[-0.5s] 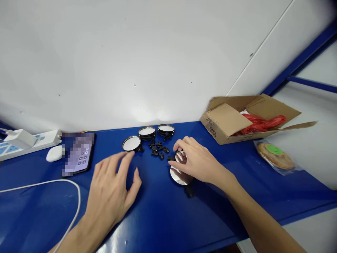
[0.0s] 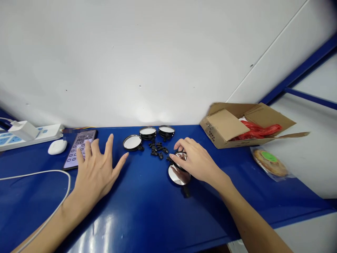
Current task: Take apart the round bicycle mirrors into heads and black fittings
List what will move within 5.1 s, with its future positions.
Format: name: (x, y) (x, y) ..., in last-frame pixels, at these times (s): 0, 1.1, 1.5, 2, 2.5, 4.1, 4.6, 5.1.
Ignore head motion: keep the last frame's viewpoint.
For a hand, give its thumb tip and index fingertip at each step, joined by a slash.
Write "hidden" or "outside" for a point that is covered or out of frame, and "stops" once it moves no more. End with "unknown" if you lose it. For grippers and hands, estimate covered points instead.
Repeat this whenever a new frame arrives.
round black-backed bicycle mirror head: (181, 160) (183, 158) (150, 180) (141, 177) (142, 175) (141, 185) (133, 187) (133, 186)
small black mirror fitting: (169, 159) (169, 160) (167, 161) (163, 165) (162, 166) (161, 173) (163, 181) (165, 188)
left hand: (124, 155)/(110, 137) (133, 163)/(135, 150) (138, 178)/(151, 166) (129, 178)/(144, 171) (129, 170)/(142, 165) (134, 186)/(144, 177) unknown
right hand: (173, 154)/(177, 153) (180, 161)/(182, 154) (149, 201)/(143, 162) (157, 167)/(157, 166) (160, 163)/(156, 164) (157, 175)/(154, 169) (147, 186)/(151, 183) (146, 201)/(156, 200)

